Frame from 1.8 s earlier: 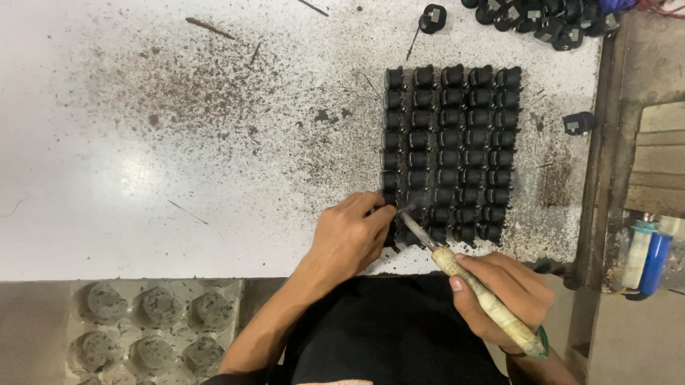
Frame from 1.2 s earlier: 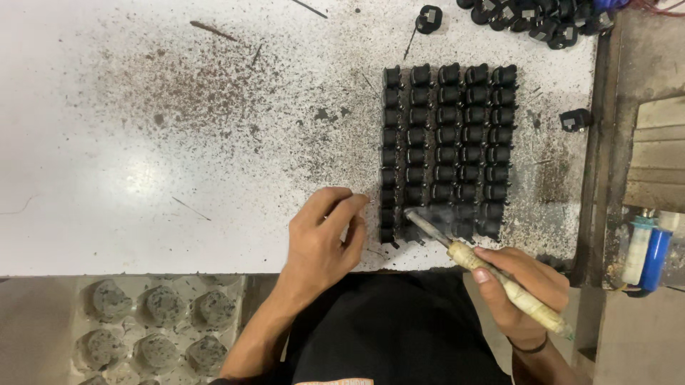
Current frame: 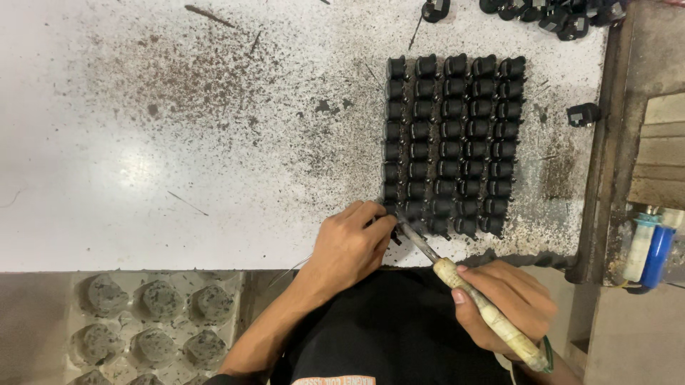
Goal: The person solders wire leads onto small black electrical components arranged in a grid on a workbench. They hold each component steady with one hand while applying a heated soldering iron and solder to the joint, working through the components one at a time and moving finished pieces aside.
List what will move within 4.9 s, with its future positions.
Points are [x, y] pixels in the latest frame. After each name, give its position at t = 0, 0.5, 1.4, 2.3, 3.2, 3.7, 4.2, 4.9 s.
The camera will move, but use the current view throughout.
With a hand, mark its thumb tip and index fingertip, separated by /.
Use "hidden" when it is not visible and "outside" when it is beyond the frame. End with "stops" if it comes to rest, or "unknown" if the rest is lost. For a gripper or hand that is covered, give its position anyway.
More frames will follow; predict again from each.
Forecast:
cream-handled soldering iron: [471, 292] [487, 292] [467, 316] [465, 285] [458, 281] [459, 280] [458, 282] [481, 273]
thin solder wire: [392, 219] [379, 217] [392, 238] [383, 226] [387, 227] [386, 224] [387, 225] [392, 221]
left hand: [384, 238]/[393, 222] [378, 226]/[377, 216] [383, 253]/[390, 242] [370, 242]/[384, 223] [378, 247]/[387, 228] [386, 242]/[389, 230] [378, 245]/[389, 225] [383, 243]/[389, 223]
right hand: [456, 282]/[465, 266] [476, 281]/[482, 265] [452, 305]/[461, 292] [467, 293]/[462, 269] [460, 291]/[459, 267] [462, 291]/[462, 264] [461, 293]/[461, 269] [490, 286]/[488, 256]

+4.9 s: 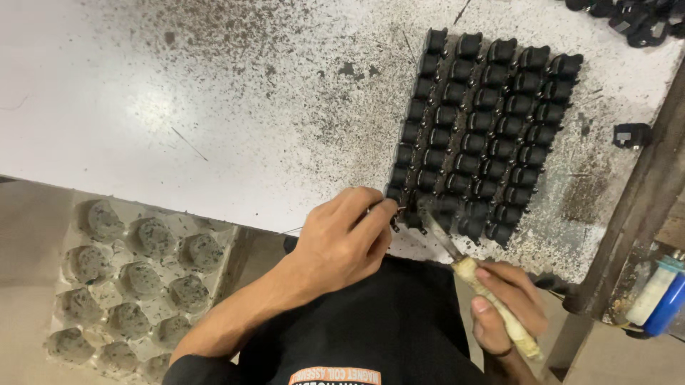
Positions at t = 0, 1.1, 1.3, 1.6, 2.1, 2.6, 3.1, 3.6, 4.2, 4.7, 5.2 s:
cream-handled soldering iron: [475, 280] [461, 274] [462, 274] [464, 276] [462, 281] [470, 264] [468, 261] [463, 259] [467, 258] stops
thin solder wire: [394, 206] [398, 197] [399, 196] [400, 195] [404, 194] [405, 172] stops
left hand: [380, 227]/[390, 208] [380, 219]/[398, 197] [381, 214]/[397, 196] [385, 214]/[398, 198] [389, 212]/[399, 199] [388, 192]/[405, 171] [387, 195]/[403, 175] [385, 192]/[400, 178] [398, 202]/[405, 182] [391, 190]/[405, 177] [401, 185]/[404, 177]
right hand: [481, 295]/[487, 265] [462, 286]/[467, 275] [459, 290]/[463, 276] [464, 288]/[471, 265] [459, 292]/[462, 278] [474, 273]/[480, 249] [467, 271]/[477, 246] [465, 269]/[473, 244] [468, 271]/[476, 243] [475, 274]/[482, 245] [472, 275]/[481, 246]

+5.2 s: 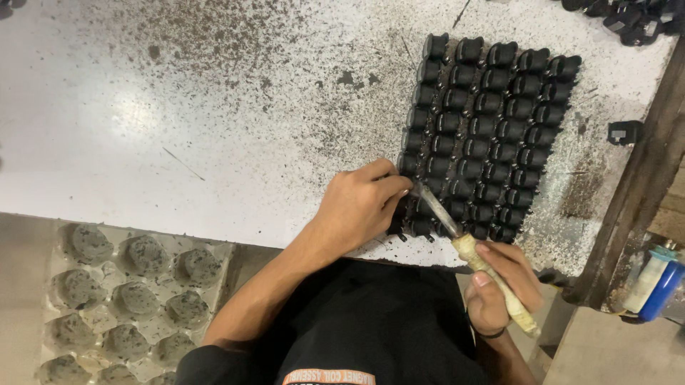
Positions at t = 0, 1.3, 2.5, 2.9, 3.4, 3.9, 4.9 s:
cream-handled soldering iron: [476, 260] [481, 242] [484, 241] [481, 244] [512, 238] [486, 222] [486, 218]
thin solder wire: [408, 182] [417, 159] [414, 162] [414, 162] [409, 162] [413, 113] [417, 142]
left hand: [405, 193]/[408, 185] [401, 179]/[413, 159] [397, 180]/[414, 163] [401, 180]/[413, 165] [405, 177]/[405, 170] [400, 121]/[430, 99] [408, 161]/[410, 152]
right hand: [479, 278]/[486, 247] [483, 256]/[491, 227] [493, 256]/[495, 229] [489, 258]/[493, 227] [520, 251]/[520, 225] [490, 232]/[492, 206] [490, 230]/[489, 205]

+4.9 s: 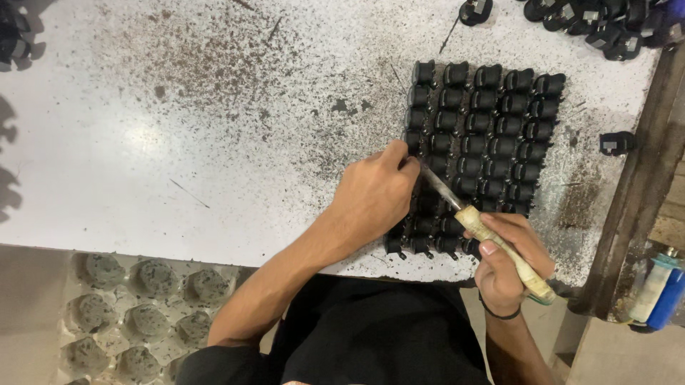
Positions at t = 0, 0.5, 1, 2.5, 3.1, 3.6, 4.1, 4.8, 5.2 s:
cream-handled soldering iron: [484, 232] [488, 231] [481, 233] outside outside stops
soldering iron with long blue grip: [669, 293] [669, 293] [669, 293] [669, 293] outside [605, 335] [555, 293] outside outside
thin solder wire: [412, 161] [412, 159] [412, 159] hidden [463, 289] [490, 318] [526, 311] [480, 290] [483, 292]
left hand: [404, 180]/[405, 171] [403, 171]/[407, 164] [401, 173]/[407, 167] [446, 285]/[457, 283] [459, 291]/[462, 290] [485, 316]/[490, 313] [522, 310]/[525, 304] [476, 289]/[479, 285] [480, 292]/[479, 292]
right hand: [488, 245]/[486, 219] [490, 241]/[489, 215] [488, 243]/[486, 218] outside outside [575, 325]/[594, 331] [533, 295]/[559, 290] outside outside

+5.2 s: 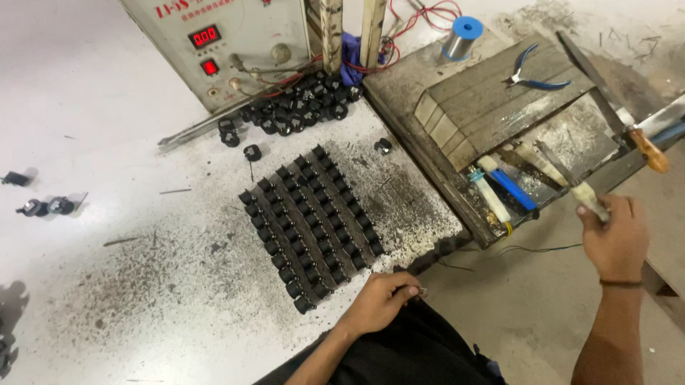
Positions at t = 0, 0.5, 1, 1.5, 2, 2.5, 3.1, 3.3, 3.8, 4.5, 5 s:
soldering iron with cream and blue handle: [586, 198] [412, 234] [379, 231] [348, 152] [337, 178] [344, 188] [346, 186] [344, 186] [344, 185] [350, 189] [351, 193]
thin solder wire: [422, 290] [418, 256] [387, 255] outside [228, 325] [234, 331] [238, 337] [238, 335] [240, 336] [232, 338] [236, 358]
left hand: [418, 291]/[421, 291] [416, 254]/[419, 253] [387, 253]/[392, 247] outside [243, 198]/[247, 193] [252, 202]/[254, 198] [254, 204]/[255, 202] [252, 203]/[255, 200] [254, 203]/[255, 204] [249, 210]/[250, 204] [260, 213]/[262, 209]
right hand: [572, 194]/[594, 193] [427, 269]/[430, 246] [395, 264]/[385, 212] [345, 151]/[327, 141] [315, 178]/[309, 166] [321, 191]/[316, 177] [320, 188]/[315, 176] [320, 189]/[316, 176] [320, 188]/[315, 176] [328, 189]/[322, 181] [327, 193]/[322, 185]

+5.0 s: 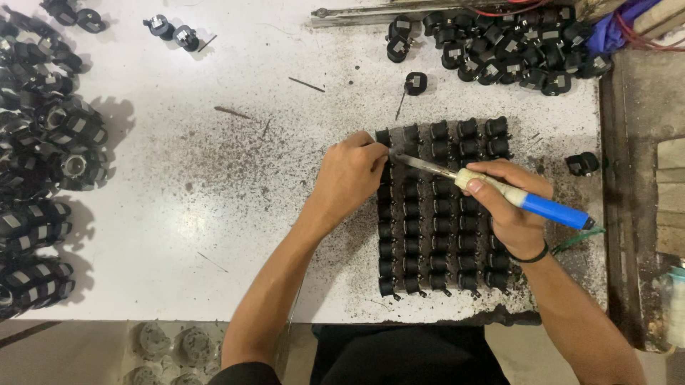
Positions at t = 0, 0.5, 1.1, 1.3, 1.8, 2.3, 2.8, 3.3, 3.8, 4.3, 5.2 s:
soldering iron with cream and blue handle: [489, 187] [490, 190] [492, 187] [490, 187] [503, 193] [496, 198] [496, 198] [497, 200] [498, 201] [501, 197] [503, 213]
thin solder wire: [296, 289] [302, 283] [304, 281] [305, 280] [300, 297] [385, 170] [389, 171] [390, 169] [389, 170] [387, 167] [387, 188]
left hand: [382, 157]/[385, 153] [381, 158]/[383, 155] [378, 157]/[383, 153] [379, 157]/[381, 153] [371, 161]/[376, 152] [377, 177]/[382, 170] [382, 183]/[388, 173] [381, 176]/[387, 170] [380, 178]/[386, 170] [380, 176]/[385, 169] [378, 198]/[385, 188]
right hand: [474, 182]/[472, 168] [476, 184]/[477, 168] [476, 183]/[475, 166] [474, 183]/[474, 166] [492, 185]/[487, 173] [478, 191]/[477, 177] [478, 191]/[478, 177] [481, 192]/[478, 179] [481, 191]/[481, 178] [483, 191]/[481, 180] [489, 202]/[486, 192]

